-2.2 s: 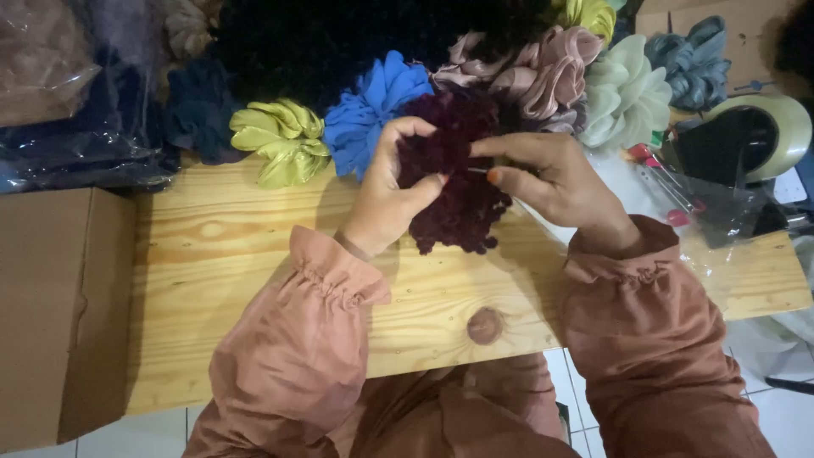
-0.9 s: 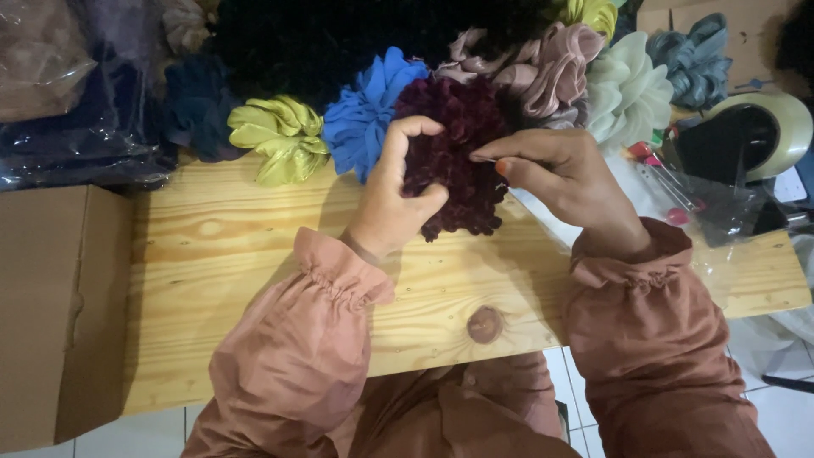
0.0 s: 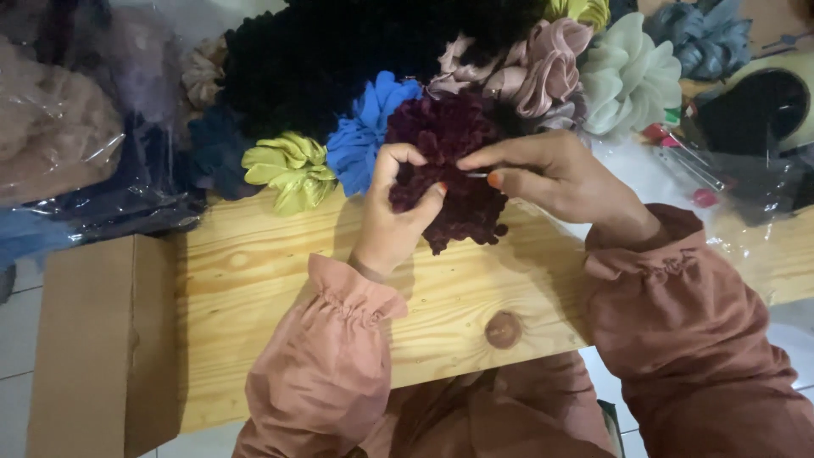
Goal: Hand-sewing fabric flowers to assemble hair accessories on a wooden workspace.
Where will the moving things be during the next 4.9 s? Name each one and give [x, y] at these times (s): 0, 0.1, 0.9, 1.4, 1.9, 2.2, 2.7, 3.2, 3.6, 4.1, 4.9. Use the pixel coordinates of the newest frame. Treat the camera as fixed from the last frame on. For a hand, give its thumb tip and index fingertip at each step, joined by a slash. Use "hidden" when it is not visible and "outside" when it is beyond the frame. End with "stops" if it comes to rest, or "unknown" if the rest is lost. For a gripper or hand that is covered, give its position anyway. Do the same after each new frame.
thin metal sewing needle: [478, 176] [484, 164] [484, 161] [494, 156] [477, 188] [489, 170] [482, 164] [481, 162] [491, 156] [477, 170] [481, 180]
left hand: [438, 182]/[418, 158] [438, 184]/[419, 160] [431, 188]/[416, 162] [434, 185]/[414, 161] [438, 183]/[428, 140] [434, 189]/[436, 172] [439, 191]/[439, 175] [434, 182]/[410, 137] [432, 190]/[453, 169] [459, 190]/[435, 194] [437, 174]/[422, 181]
right hand: [496, 178]/[472, 166] [497, 164]/[472, 156] [494, 158]/[469, 154] [503, 157]/[479, 151] [488, 180]/[461, 174] [503, 172]/[475, 162] [491, 159]/[467, 156] [492, 160]/[468, 152] [501, 155]/[477, 149] [489, 172]/[462, 161] [490, 179]/[467, 170]

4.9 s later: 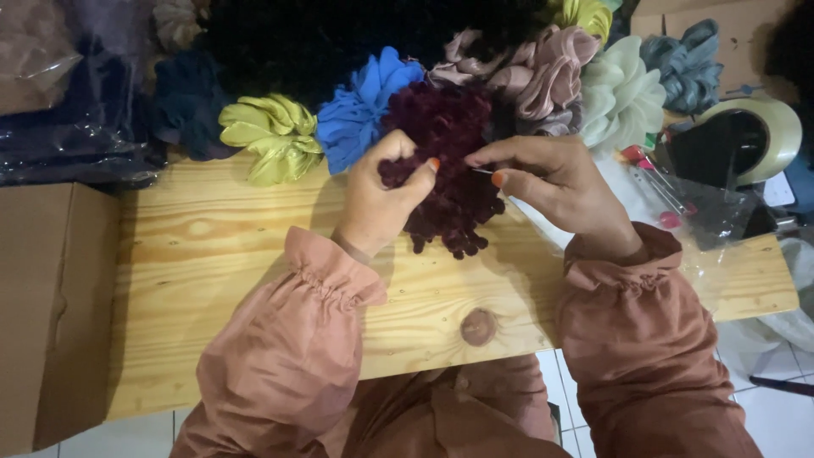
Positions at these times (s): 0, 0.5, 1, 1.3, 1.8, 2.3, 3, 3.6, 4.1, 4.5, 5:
burgundy ruffled fabric flower: [443, 168] [443, 166] [444, 165] [448, 143] [450, 152] [454, 158] [451, 158] [450, 172] [432, 152] stops
thin metal sewing needle: [483, 170] [482, 166] [490, 152] [490, 160] [478, 175] [476, 168] [496, 189] [478, 180] [455, 171] [459, 153] [457, 159]
left hand: [433, 161]/[417, 165] [430, 156]/[420, 162] [437, 164]/[423, 159] [442, 165]/[425, 133] [441, 170]/[418, 136] [443, 177]/[428, 133] [442, 174]/[425, 136] [449, 168]/[438, 172] [435, 174]/[426, 150] [437, 173]/[428, 139] [436, 176]/[433, 133]
right hand: [493, 170]/[470, 158] [494, 164]/[470, 159] [501, 153]/[479, 147] [500, 161]/[477, 136] [487, 174]/[465, 164] [486, 174]/[472, 168] [504, 187]/[475, 166] [483, 182]/[467, 166] [471, 171]/[451, 157] [473, 155]/[451, 149] [469, 165]/[451, 156]

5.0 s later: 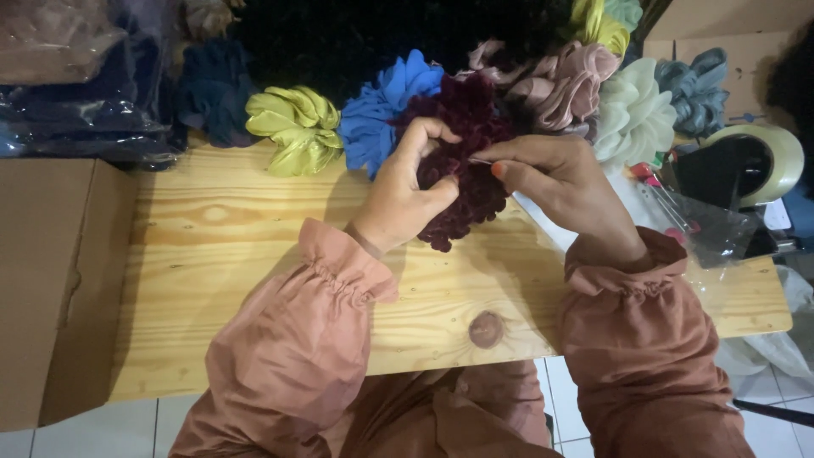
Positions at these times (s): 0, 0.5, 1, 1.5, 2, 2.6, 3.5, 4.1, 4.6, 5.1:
thin metal sewing needle: [483, 162] [491, 155] [513, 152] [485, 176] [492, 156] [483, 158] [488, 158] [504, 147] [500, 157] [489, 161]
left hand: [459, 178]/[460, 135] [443, 172]/[446, 133] [427, 179]/[422, 141] [453, 157]/[438, 124] [457, 161]/[450, 137] [450, 165]/[442, 144] [454, 162]/[453, 119] [422, 171]/[425, 131] [431, 164]/[435, 154] [455, 170]/[443, 151]
right hand: [495, 168]/[477, 158] [503, 157]/[483, 145] [518, 151]/[496, 141] [499, 174]/[475, 163] [506, 162]/[488, 151] [499, 167]/[481, 150] [502, 164]/[484, 155] [520, 145]/[497, 136] [512, 158]/[490, 145] [503, 164]/[485, 152]

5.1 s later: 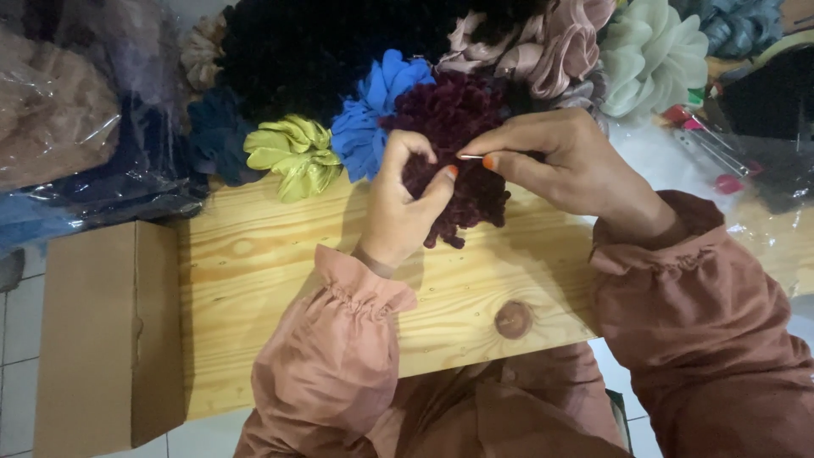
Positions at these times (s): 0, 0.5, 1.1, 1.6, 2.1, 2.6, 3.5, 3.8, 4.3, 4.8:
thin metal sewing needle: [472, 156] [480, 149] [473, 154] [473, 145] [489, 148] [476, 157] [476, 156] [473, 168] [477, 152] [476, 153]
left hand: [448, 167]/[430, 152] [435, 160]/[425, 122] [431, 153]/[421, 141] [432, 168]/[434, 147] [429, 163]/[413, 152] [433, 160]/[423, 132] [433, 166]/[425, 147] [433, 151]/[425, 147] [447, 180]/[439, 148] [440, 162]/[431, 157]

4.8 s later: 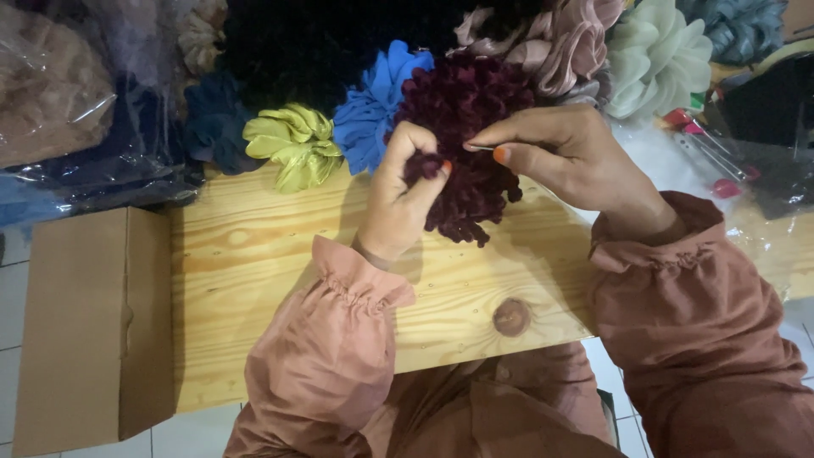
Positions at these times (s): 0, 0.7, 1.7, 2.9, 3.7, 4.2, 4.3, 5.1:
thin metal sewing needle: [482, 148] [495, 132] [480, 146] [482, 150] [477, 147] [473, 165] [480, 152] [476, 151]
left hand: [444, 156]/[435, 150] [433, 167]/[426, 145] [437, 153]/[421, 142] [465, 160]/[442, 147] [444, 155]/[443, 125] [466, 163]/[448, 131] [464, 155]/[444, 132] [434, 141]/[423, 121]
right hand: [497, 147]/[471, 139] [507, 136]/[483, 117] [489, 146]/[465, 134] [490, 153]/[469, 147] [491, 149]/[471, 131] [480, 166]/[451, 149] [490, 155]/[469, 142] [486, 150]/[468, 144]

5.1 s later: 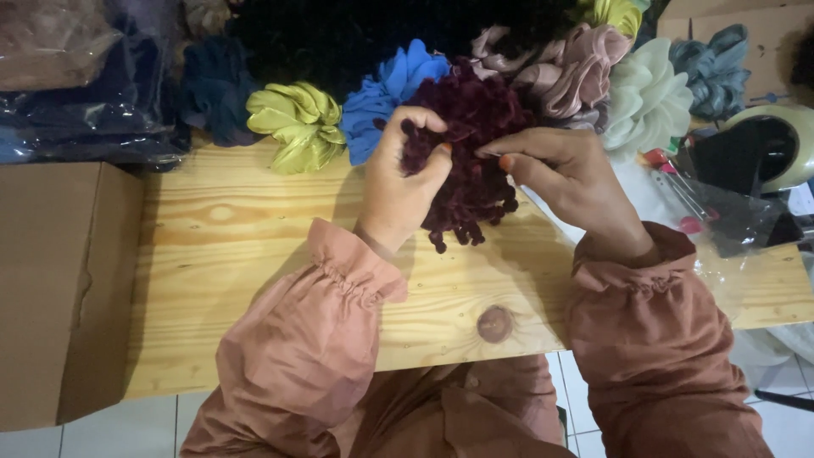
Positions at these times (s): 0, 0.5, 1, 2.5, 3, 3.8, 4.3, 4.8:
thin metal sewing needle: [491, 155] [505, 132] [468, 135] [477, 136] [479, 134] [494, 120] [483, 130] [498, 142]
left hand: [447, 142]/[440, 120] [449, 145]/[432, 97] [443, 137]/[439, 94] [428, 126]/[419, 109] [442, 146]/[436, 128] [435, 136]/[424, 66] [433, 149]/[445, 115] [417, 136]/[429, 109]
right hand: [501, 156]/[484, 148] [518, 133]/[494, 116] [482, 140]/[463, 123] [488, 137]/[472, 127] [490, 137]/[476, 123] [505, 128]/[487, 127] [496, 136]/[479, 129] [503, 143]/[486, 137]

